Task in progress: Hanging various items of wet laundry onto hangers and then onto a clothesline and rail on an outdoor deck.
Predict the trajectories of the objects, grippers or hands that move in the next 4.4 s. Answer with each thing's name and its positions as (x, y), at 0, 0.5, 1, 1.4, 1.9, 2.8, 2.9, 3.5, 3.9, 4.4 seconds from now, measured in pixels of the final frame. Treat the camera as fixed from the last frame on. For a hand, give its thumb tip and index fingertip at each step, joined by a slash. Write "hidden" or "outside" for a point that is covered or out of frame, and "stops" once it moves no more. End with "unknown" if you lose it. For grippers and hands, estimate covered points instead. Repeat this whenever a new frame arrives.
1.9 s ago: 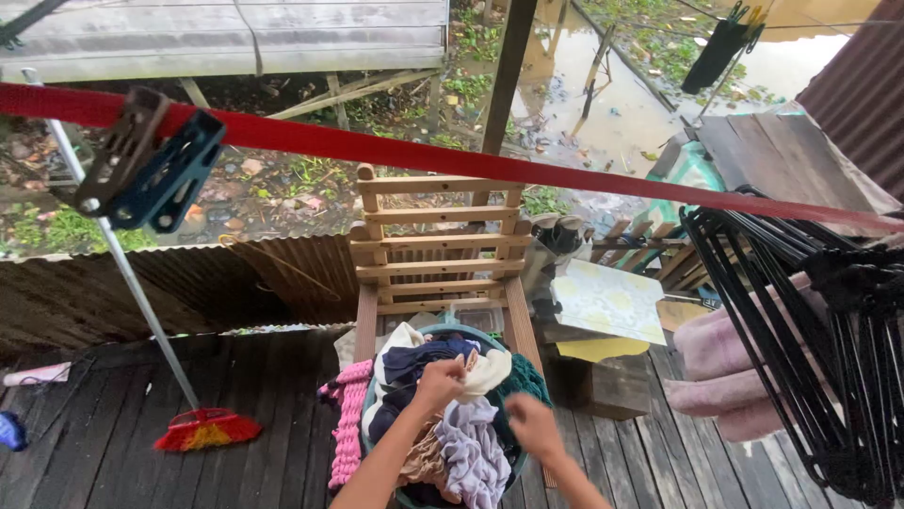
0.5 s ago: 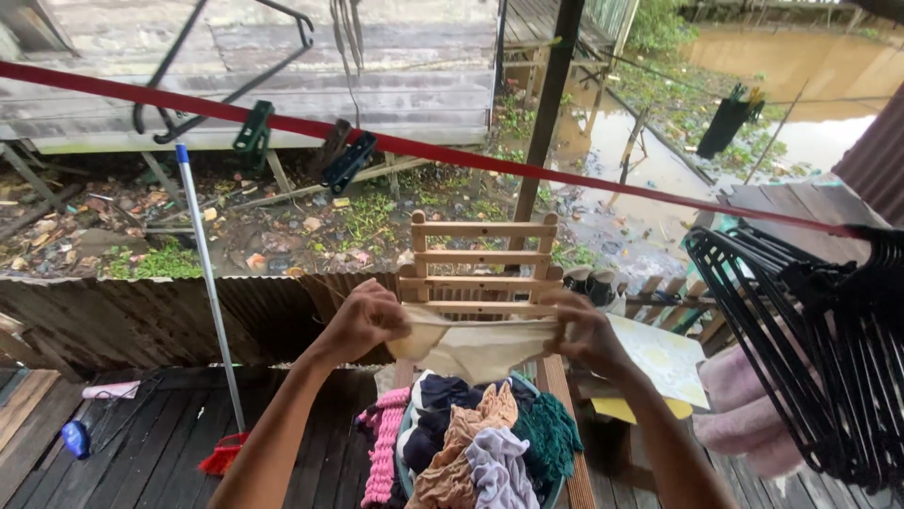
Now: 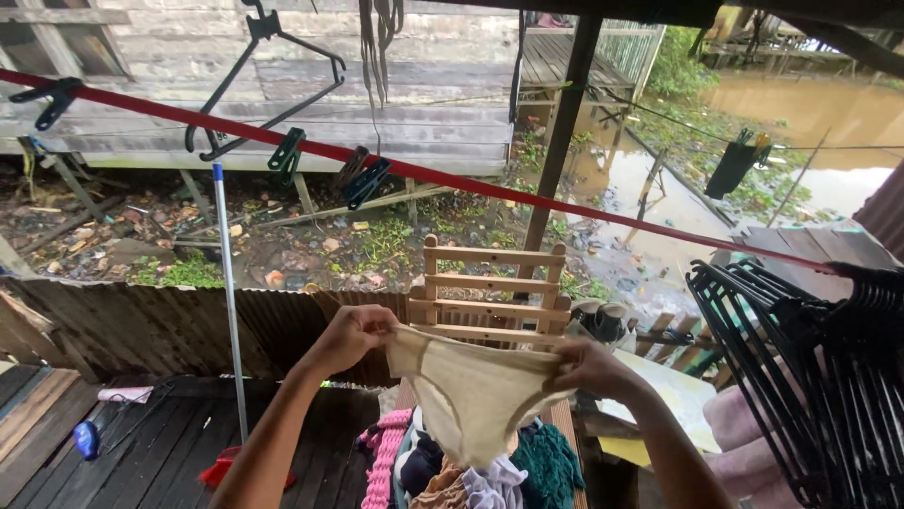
cream underwear: (476, 393) (520, 434) (477, 405) (435, 359) (442, 373) (233, 395) (194, 383) outside outside (56, 145)
dark blue clothespin: (52, 99) (52, 99) (52, 99) (52, 99) (52, 99) (52, 99) (52, 99) (52, 99) (52, 99) (94, 119)
left hand: (394, 339)/(395, 333) (530, 416)/(510, 365) (486, 354)/(493, 332) (384, 312)/(391, 295) (364, 335)/(365, 323) (89, 372)/(105, 358) (52, 380)/(68, 360) outside outside (4, 46)/(4, 41)
right hand: (547, 384)/(546, 377) (507, 390)/(487, 367) (484, 437)/(476, 408) (514, 364)/(511, 355) (525, 349)/(524, 337) (362, 319)/(346, 316) (330, 305)/(316, 301) outside (46, 24)/(85, 62) (132, 92)/(154, 101)

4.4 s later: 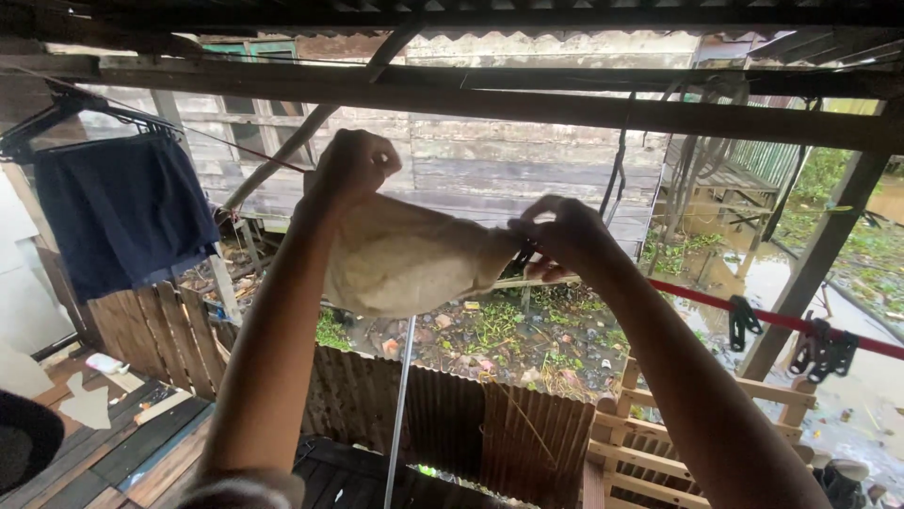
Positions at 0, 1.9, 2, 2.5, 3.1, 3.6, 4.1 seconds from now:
right hand: (520, 223)/(525, 231) (557, 360)/(563, 334) outside outside outside outside outside

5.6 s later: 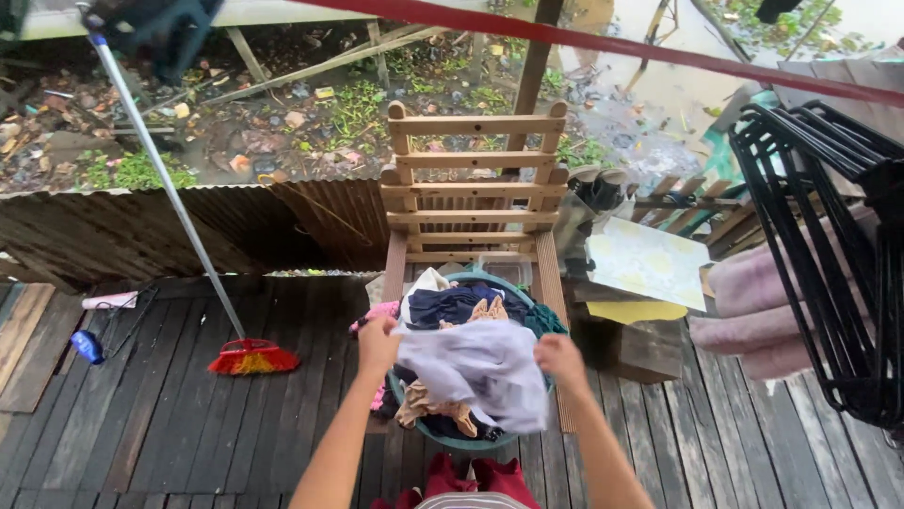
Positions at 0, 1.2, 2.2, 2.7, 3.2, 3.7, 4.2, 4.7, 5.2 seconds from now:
lavender tank top: (477, 370) (479, 360) (476, 377) (473, 430) (503, 416) (490, 375) (485, 418) (483, 401) (482, 402)
black plastic hanger: hidden hidden hidden hidden hidden (876, 300) (701, 258) (511, 246) (520, 207)
left hand: (399, 334)/(394, 327) (452, 401)/(456, 386) (407, 329)/(423, 273) (515, 402)/(513, 357) (522, 386)/(524, 361) (493, 361)/(494, 332) (484, 340)/(498, 319) (460, 293)/(488, 296) (459, 280)/(489, 289)
right hand: (539, 347)/(541, 341) (493, 396)/(487, 399) (613, 339)/(604, 314) (514, 403)/(510, 382) (617, 381)/(608, 367) (853, 351)/(903, 326) (732, 383)/(740, 378) (554, 306)/(538, 302) (548, 266)/(524, 258)

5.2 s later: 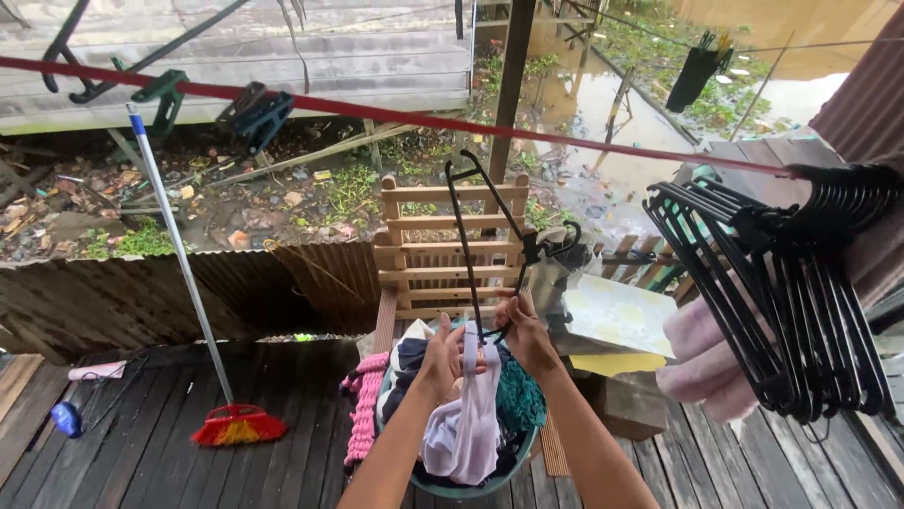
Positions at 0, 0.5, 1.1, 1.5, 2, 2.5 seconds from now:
lavender tank top: (465, 421) (467, 414) (471, 401) (472, 399) (471, 392) (475, 389)
black plastic hanger: (490, 247) (477, 251) (506, 294) (505, 323) (503, 319) (490, 295)
left hand: (442, 314)/(470, 326) (440, 298)/(471, 312) (398, 310)/(414, 317) (402, 317)/(412, 317) (417, 308)/(426, 304) (405, 306)/(408, 297)
right hand: (516, 295)/(496, 291) (510, 296)/(493, 296) (557, 316)/(549, 307) (568, 336)/(559, 328) (555, 326)/(545, 324) (547, 295)/(539, 289)

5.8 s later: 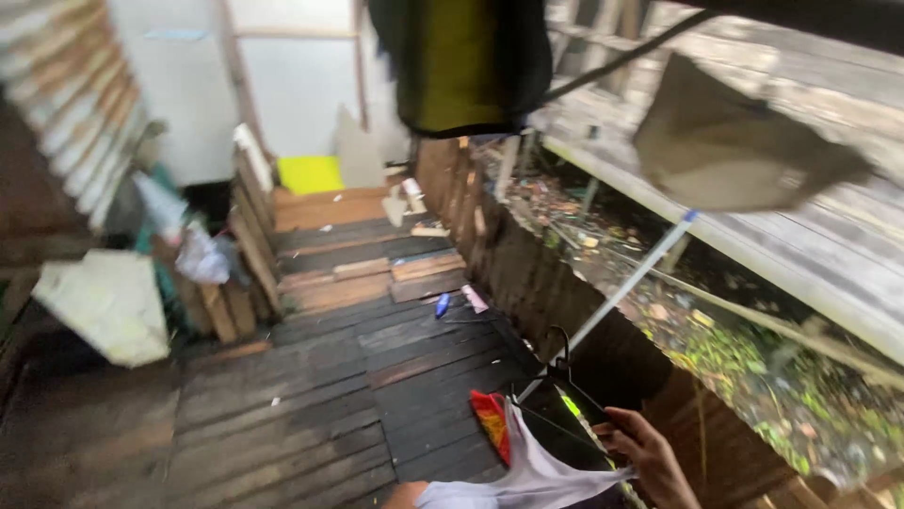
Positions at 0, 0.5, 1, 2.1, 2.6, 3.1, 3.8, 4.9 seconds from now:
lavender tank top: (534, 478) (418, 454) (328, 366) (347, 152) (330, 132) (357, 104) (397, 62) outside
black plastic hanger: (558, 403) (445, 361) (362, 281) (356, 127) (349, 101) (367, 71) (395, 2) outside
right hand: (612, 436)/(605, 409) (495, 375)/(489, 364) (408, 298)/(406, 302) (358, 145)/(359, 149) (352, 112)/(352, 116) (372, 81)/(372, 83) (397, 9)/(398, 9) outside

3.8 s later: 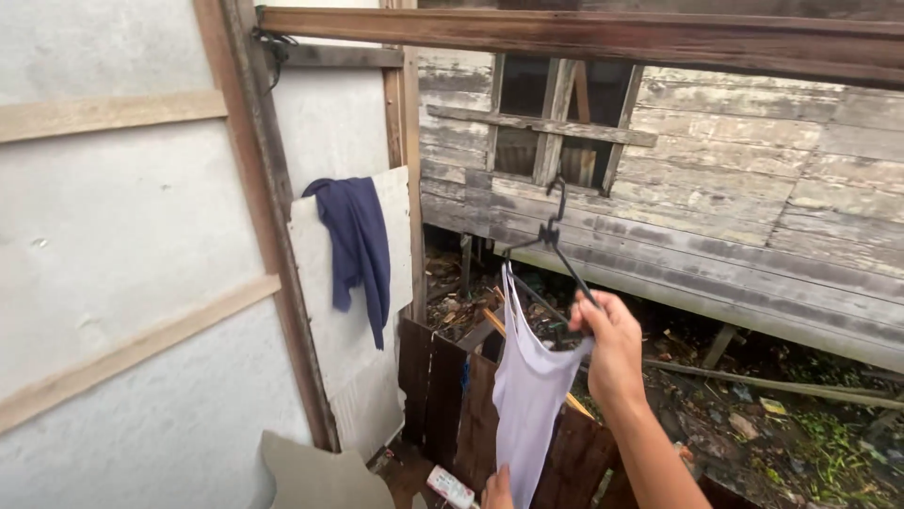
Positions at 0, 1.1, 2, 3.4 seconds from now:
lavender tank top: (528, 403) (515, 182) (480, 158) (490, 185)
black plastic hanger: (548, 271) (536, 10) outside (503, 1)
left hand: outside/(507, 485) (508, 239)/(511, 241) (489, 200)/(491, 204) (483, 267)/(485, 263)
right hand: (584, 302)/(579, 298) (557, 1)/(562, 8) outside (499, 20)/(508, 17)

